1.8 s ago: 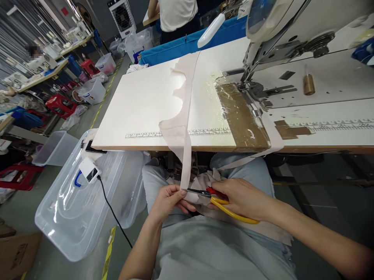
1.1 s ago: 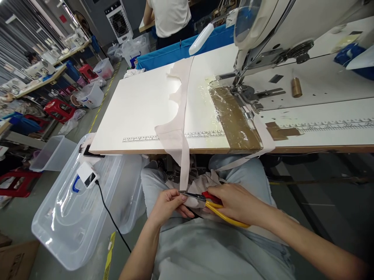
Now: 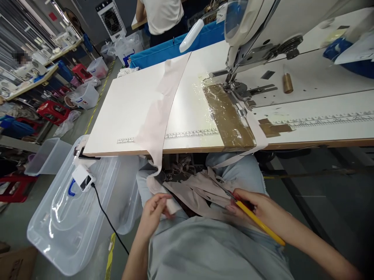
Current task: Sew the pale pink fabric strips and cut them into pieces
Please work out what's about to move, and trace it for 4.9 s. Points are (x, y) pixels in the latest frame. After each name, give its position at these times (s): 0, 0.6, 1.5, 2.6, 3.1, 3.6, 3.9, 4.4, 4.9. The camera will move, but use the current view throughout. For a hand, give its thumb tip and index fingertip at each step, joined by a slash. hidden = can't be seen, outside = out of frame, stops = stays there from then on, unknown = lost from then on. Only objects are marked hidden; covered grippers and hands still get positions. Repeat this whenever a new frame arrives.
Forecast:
red and yellow scissors: (238, 203) (227, 200) (218, 198) hidden hidden (230, 206) (210, 197) (207, 197) (206, 197)
pale pink fabric strip: (155, 128) (156, 128) (155, 130) (160, 148) hidden hidden hidden hidden hidden
pale pink fabric strip: hidden hidden hidden hidden (159, 119) (165, 128) stops
left hand: (164, 197)/(166, 197) (196, 189)/(194, 196) (189, 184)/(190, 194) (172, 117)/(167, 115) (158, 149)/(159, 155) (183, 190)/(185, 194) (178, 189)/(180, 196) stops
right hand: (225, 208)/(240, 210) (215, 208)/(234, 205) (207, 204)/(228, 202) unknown

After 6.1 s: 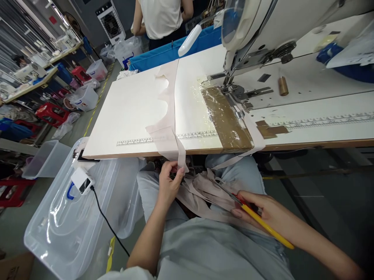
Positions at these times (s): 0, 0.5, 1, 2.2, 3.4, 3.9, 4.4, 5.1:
red and yellow scissors: (244, 206) (244, 210) (254, 206) (221, 202) hidden hidden (223, 209) (209, 203)
pale pink fabric strip: (167, 130) (166, 133) (157, 135) (159, 134) (159, 150) hidden hidden hidden
pale pink fabric strip: hidden hidden hidden hidden hidden (159, 120) (170, 132) (169, 132)
left hand: (182, 167)/(182, 166) (181, 172)/(182, 177) (159, 197)/(160, 198) (194, 189)/(194, 198) (159, 127)/(161, 125) (162, 169)/(161, 174) (184, 194)/(184, 201) (181, 195)/(184, 203)
right hand: (231, 207)/(248, 211) (228, 213)/(245, 215) (236, 207)/(258, 213) (212, 207)/(232, 204) unknown

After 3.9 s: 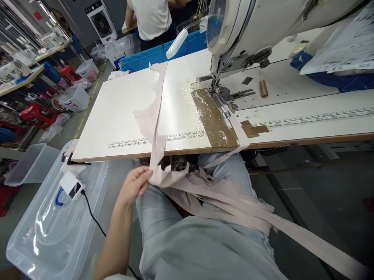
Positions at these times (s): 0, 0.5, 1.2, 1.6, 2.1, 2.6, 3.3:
red and yellow scissors: hidden (213, 206) (200, 201) (198, 200) (222, 208) (227, 205) (212, 202)
pale pink fabric strip: (151, 121) (161, 133) (161, 133) (161, 133) (161, 133) (147, 124) (143, 131)
left hand: (154, 170)/(153, 175) (175, 194)/(177, 200) (173, 194)/(176, 202) (177, 196)/(177, 204) (176, 178)/(180, 176) (180, 193)/(178, 199) (184, 190)/(184, 196)

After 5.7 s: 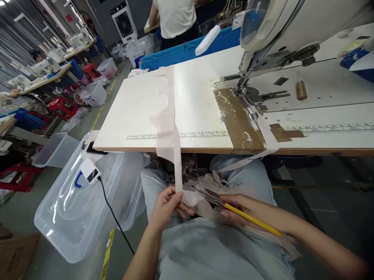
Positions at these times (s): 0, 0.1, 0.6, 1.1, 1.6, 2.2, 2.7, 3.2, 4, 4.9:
red and yellow scissors: (227, 206) (216, 200) (205, 199) (202, 198) (222, 209) (227, 210) (229, 212) (237, 206) (231, 200) (223, 199)
pale pink fabric strip: (167, 124) (167, 126) (166, 127) (166, 126) (167, 125) (165, 129) (163, 143) (164, 116) (169, 117) (168, 118)
left hand: (182, 191)/(183, 196) (181, 192)/(182, 197) (177, 191)/(179, 198) (180, 193)/(181, 200) (172, 163)/(171, 158) (176, 165)/(177, 169) (165, 182)/(167, 186) (202, 198)/(203, 201) (204, 182)/(199, 190) (203, 185)/(199, 194)
right hand: (219, 212)/(231, 216) (206, 207)/(221, 207) (198, 205)/(214, 202) (196, 202)/(211, 200) (211, 210)/(229, 214) (214, 212)/(229, 216) (216, 213)/(229, 217) (223, 212)/(237, 214) (220, 206)/(239, 206) (213, 202)/(234, 204)

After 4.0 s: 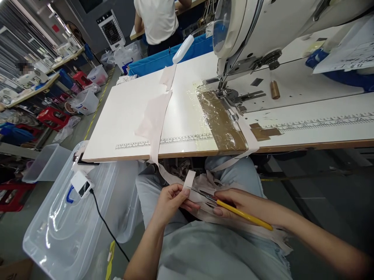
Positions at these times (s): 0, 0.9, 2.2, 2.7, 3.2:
red and yellow scissors: (220, 203) (212, 201) hidden hidden (199, 198)
pale pink fabric strip: hidden hidden (161, 115) (166, 129) (163, 132)
left hand: (192, 188)/(189, 195) (192, 190)/(190, 199) (160, 151)/(160, 158) (182, 196)/(183, 200) (174, 194)/(177, 201)

